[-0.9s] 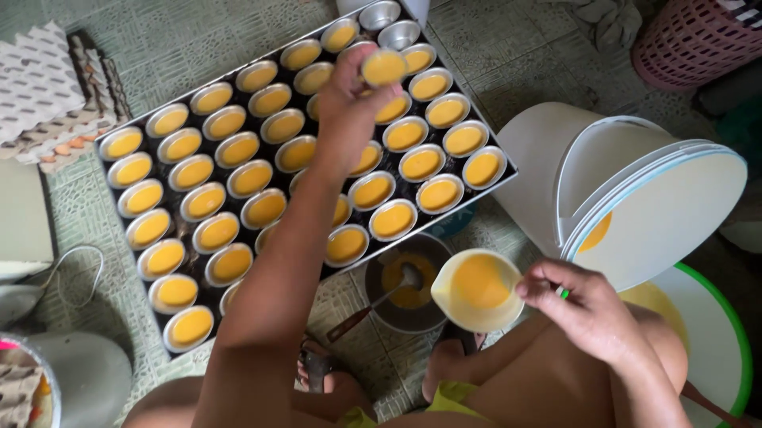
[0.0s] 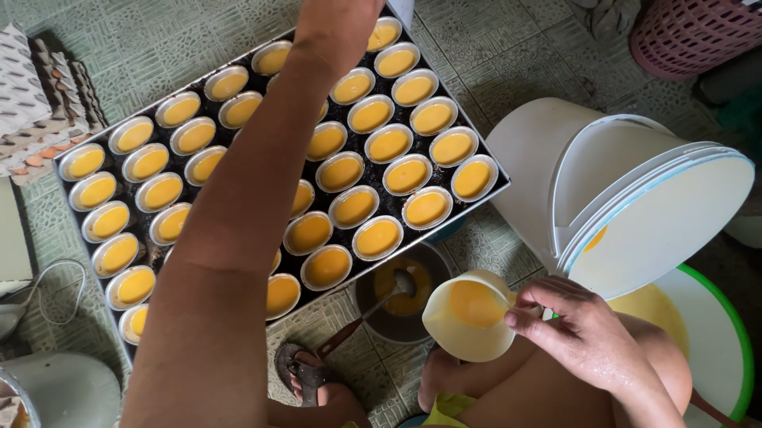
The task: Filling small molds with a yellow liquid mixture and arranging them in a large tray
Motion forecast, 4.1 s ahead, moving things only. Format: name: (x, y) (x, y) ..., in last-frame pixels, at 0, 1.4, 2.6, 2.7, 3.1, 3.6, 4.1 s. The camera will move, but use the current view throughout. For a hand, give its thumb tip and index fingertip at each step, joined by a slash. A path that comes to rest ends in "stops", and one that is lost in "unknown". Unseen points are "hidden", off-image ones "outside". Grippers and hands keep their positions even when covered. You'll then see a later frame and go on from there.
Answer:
translucent plastic measuring jug: (470, 316) (402, 372) (400, 389) (400, 388) (404, 379) (468, 304) (455, 325)
small oval metal mold: hidden (357, 372) (352, 368) (352, 367) (354, 363) (358, 315) (343, 95)
left hand: (340, 24)/(361, 7) (373, 385)/(352, 344) (368, 385)/(349, 340) (369, 385)/(349, 339) (370, 381)/(352, 335) (368, 342)/(355, 283) (358, 113)/(334, 74)
right hand: (508, 319)/(521, 321) (421, 382)/(465, 366) (419, 405)/(473, 388) (418, 405)/(475, 389) (428, 393)/(476, 383) (525, 313)/(519, 313) (502, 327)/(501, 333)

